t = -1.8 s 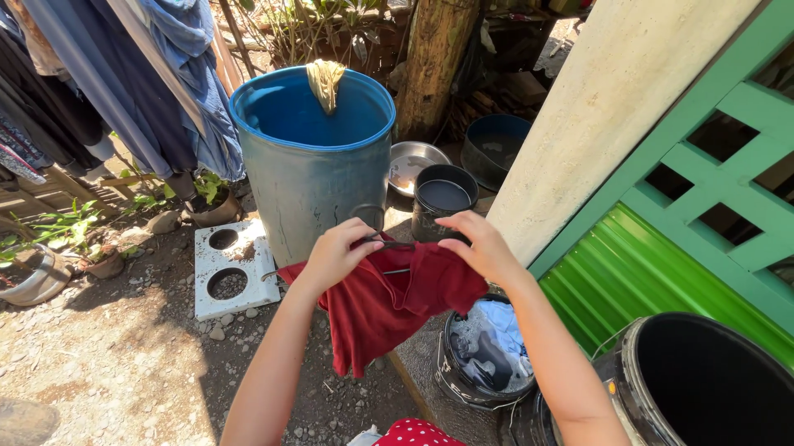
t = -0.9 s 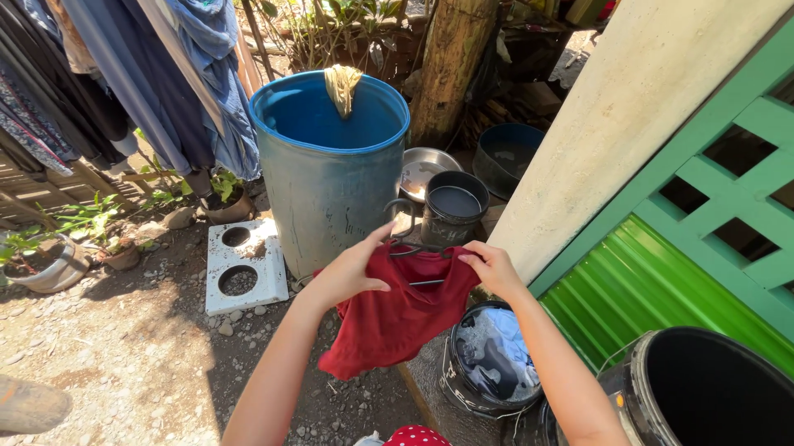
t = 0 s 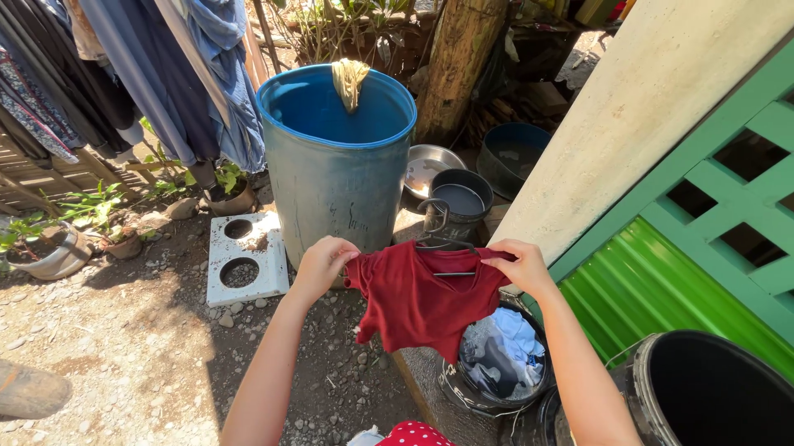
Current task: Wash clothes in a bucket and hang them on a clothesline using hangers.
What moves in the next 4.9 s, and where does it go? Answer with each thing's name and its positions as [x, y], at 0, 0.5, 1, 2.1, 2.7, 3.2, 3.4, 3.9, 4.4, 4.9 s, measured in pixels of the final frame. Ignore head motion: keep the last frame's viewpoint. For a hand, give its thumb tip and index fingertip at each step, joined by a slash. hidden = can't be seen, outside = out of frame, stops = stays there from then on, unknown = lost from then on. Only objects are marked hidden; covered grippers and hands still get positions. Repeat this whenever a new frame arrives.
dark red T-shirt: [424, 300] [423, 294] [429, 289] [406, 284] [409, 282] [396, 287] [403, 285] [400, 287] [412, 280] [415, 276]
black plastic hanger: [434, 242] [443, 232] [457, 220] [417, 209] [425, 220] [404, 207] [401, 204] [442, 232] [483, 214] [473, 209]
left hand: [353, 255]/[353, 251] [352, 244]/[345, 222] [346, 256]/[357, 232] [358, 229]/[357, 222] [363, 237]/[362, 228] [344, 229]/[342, 221] [343, 227]/[341, 220] [374, 233]/[375, 224] [310, 234]/[314, 232] [318, 230]/[322, 234]
right hand: [488, 262]/[490, 252] [503, 253]/[506, 243] [513, 251]/[515, 241] [514, 257]/[515, 246] [496, 245]/[490, 237] [499, 254]/[493, 243] [515, 236]/[509, 227] [465, 262]/[469, 253] [505, 237]/[511, 235] [501, 233]/[505, 232]

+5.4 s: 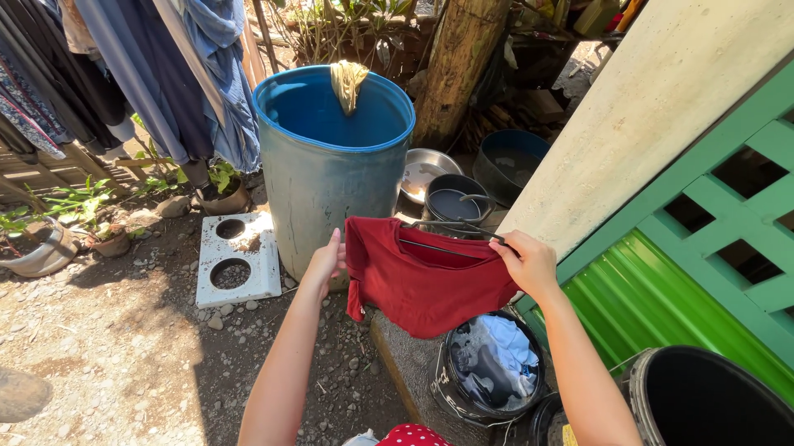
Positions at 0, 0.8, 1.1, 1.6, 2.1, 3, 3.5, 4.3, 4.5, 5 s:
dark red T-shirt: [424, 280] [427, 303] [432, 304] [431, 305] [423, 306] [415, 284] [411, 294] [422, 261] [430, 266] [407, 270]
black plastic hanger: [462, 225] [443, 239] [433, 243] [442, 238] [441, 232] [436, 210] [438, 216] [470, 174] [474, 176] [410, 196]
left hand: [339, 233]/[353, 249] [358, 235]/[359, 220] [379, 242]/[381, 236] [383, 247]/[378, 245] [380, 244]/[381, 231] [371, 227]/[364, 220] [366, 218]/[364, 211] [341, 254]/[329, 228] [320, 243]/[308, 220] [405, 177]/[414, 186]
right hand: [494, 243]/[498, 241] [489, 252]/[497, 252] [483, 254]/[483, 247] [484, 255]/[485, 249] [480, 253]/[480, 243] [520, 238]/[513, 225] [504, 251]/[502, 243] [537, 229]/[539, 221] [538, 230]/[542, 223] [458, 243]/[462, 235]

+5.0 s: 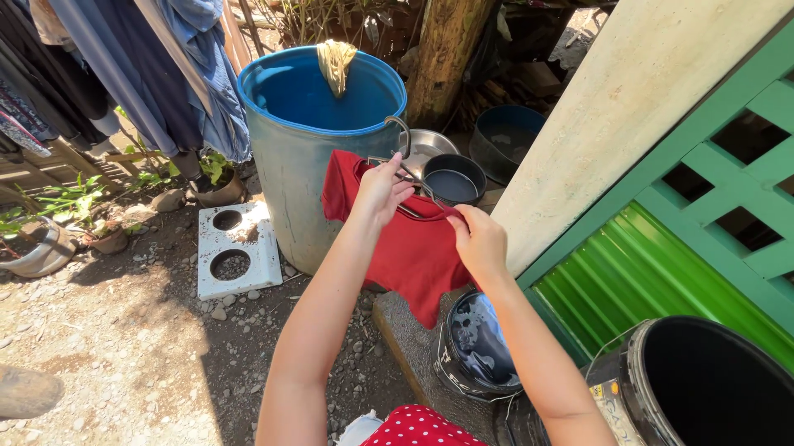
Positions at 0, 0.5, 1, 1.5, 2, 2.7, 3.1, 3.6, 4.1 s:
dark red T-shirt: [403, 248] [344, 238] [363, 249] [371, 271] [357, 238] [340, 214] [342, 201] [368, 163] [373, 174]
black plastic hanger: [403, 173] [357, 164] [359, 171] [374, 185] [355, 157] [341, 133] [344, 118] [386, 81] [403, 95]
left hand: [397, 155]/[406, 164] [379, 165]/[355, 156] [362, 168]/[358, 165] [372, 189]/[373, 186] [322, 180]/[314, 144] [269, 165]/[270, 146] [280, 143]/[280, 135] [241, 129]/[237, 131] [308, 161]/[299, 144]
right hand: [452, 219]/[457, 210] [424, 273]/[425, 250] [426, 199]/[425, 178] [432, 193]/[429, 191] [420, 184]/[418, 173] [408, 158]/[407, 147] [426, 142]/[422, 134] [436, 118]/[438, 115] [434, 137]/[430, 127]

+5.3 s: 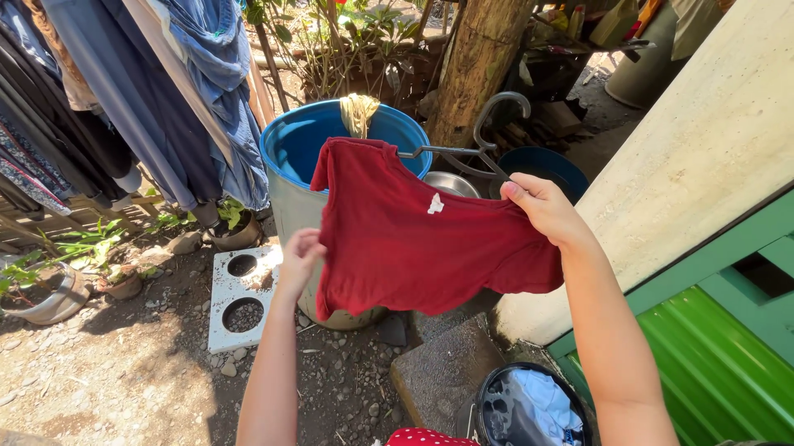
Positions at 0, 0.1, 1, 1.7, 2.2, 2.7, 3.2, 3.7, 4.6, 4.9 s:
dark red T-shirt: [422, 245] [419, 251] [400, 273] [302, 258] [192, 197] [196, 89] [208, 52] [218, 55] [220, 47] [220, 47]
black plastic hanger: [479, 154] [478, 155] [410, 178] [294, 157] [181, 75] outside outside outside outside outside
left hand: [315, 243]/[313, 237] [350, 273]/[344, 256] [308, 228]/[289, 209] [244, 213]/[235, 209] [147, 118]/[129, 120] [136, 4]/[124, 10] outside outside [182, 1]/outside [197, 24]/outside
right hand: [505, 188]/[507, 203] [504, 186]/[509, 203] [448, 196]/[451, 208] [333, 163]/[336, 165] [245, 127]/[242, 100] [221, 69]/[214, 40] outside [227, 31]/[224, 10] [243, 48]/[246, 22] [267, 44]/[269, 17]

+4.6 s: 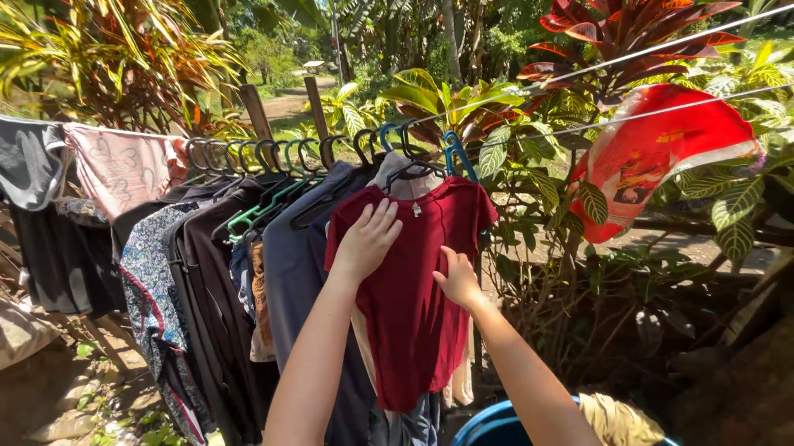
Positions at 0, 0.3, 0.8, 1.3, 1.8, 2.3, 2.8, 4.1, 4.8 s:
left hand: [385, 234]/[393, 215] [393, 262]/[402, 236] [606, 425]/[624, 382] unknown
right hand: [435, 275]/[447, 246] [471, 281]/[481, 251] outside unknown

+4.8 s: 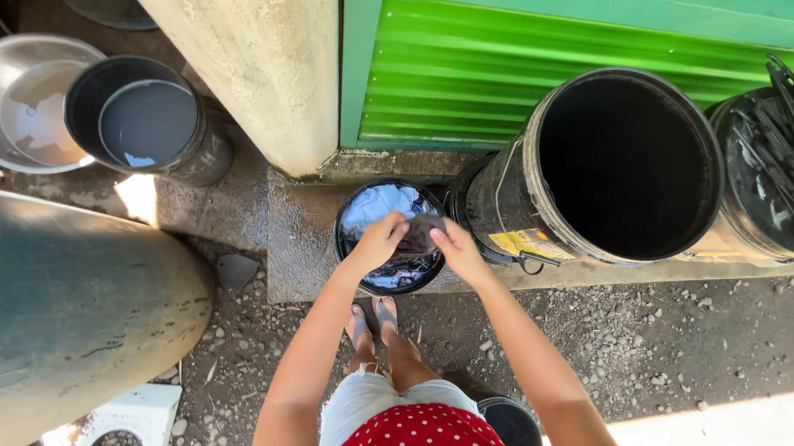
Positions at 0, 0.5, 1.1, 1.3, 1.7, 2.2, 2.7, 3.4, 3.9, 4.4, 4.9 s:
small dark gray garment: [419, 234] [420, 226] [402, 260] [397, 270] [390, 270] [389, 253] [386, 260] [392, 250] [380, 248] [380, 249] [380, 262]
left hand: [406, 227]/[403, 217] [428, 227]/[424, 220] [367, 246]/[386, 208] [394, 271]/[415, 242] [387, 284]/[379, 241] [359, 256]/[351, 227] [322, 255]/[319, 241] [347, 275]/[354, 242] [330, 261]/[333, 231] [358, 267]/[358, 237] [350, 262]/[353, 245]
right hand: [432, 233]/[426, 224] [414, 230]/[416, 222] [423, 266]/[424, 255] [396, 262]/[387, 254] [403, 270]/[400, 262] [430, 241]/[435, 242] [440, 256]/[438, 252] [430, 245]/[434, 240] [434, 254]/[425, 232] [410, 262]/[399, 224] [406, 265]/[401, 237]

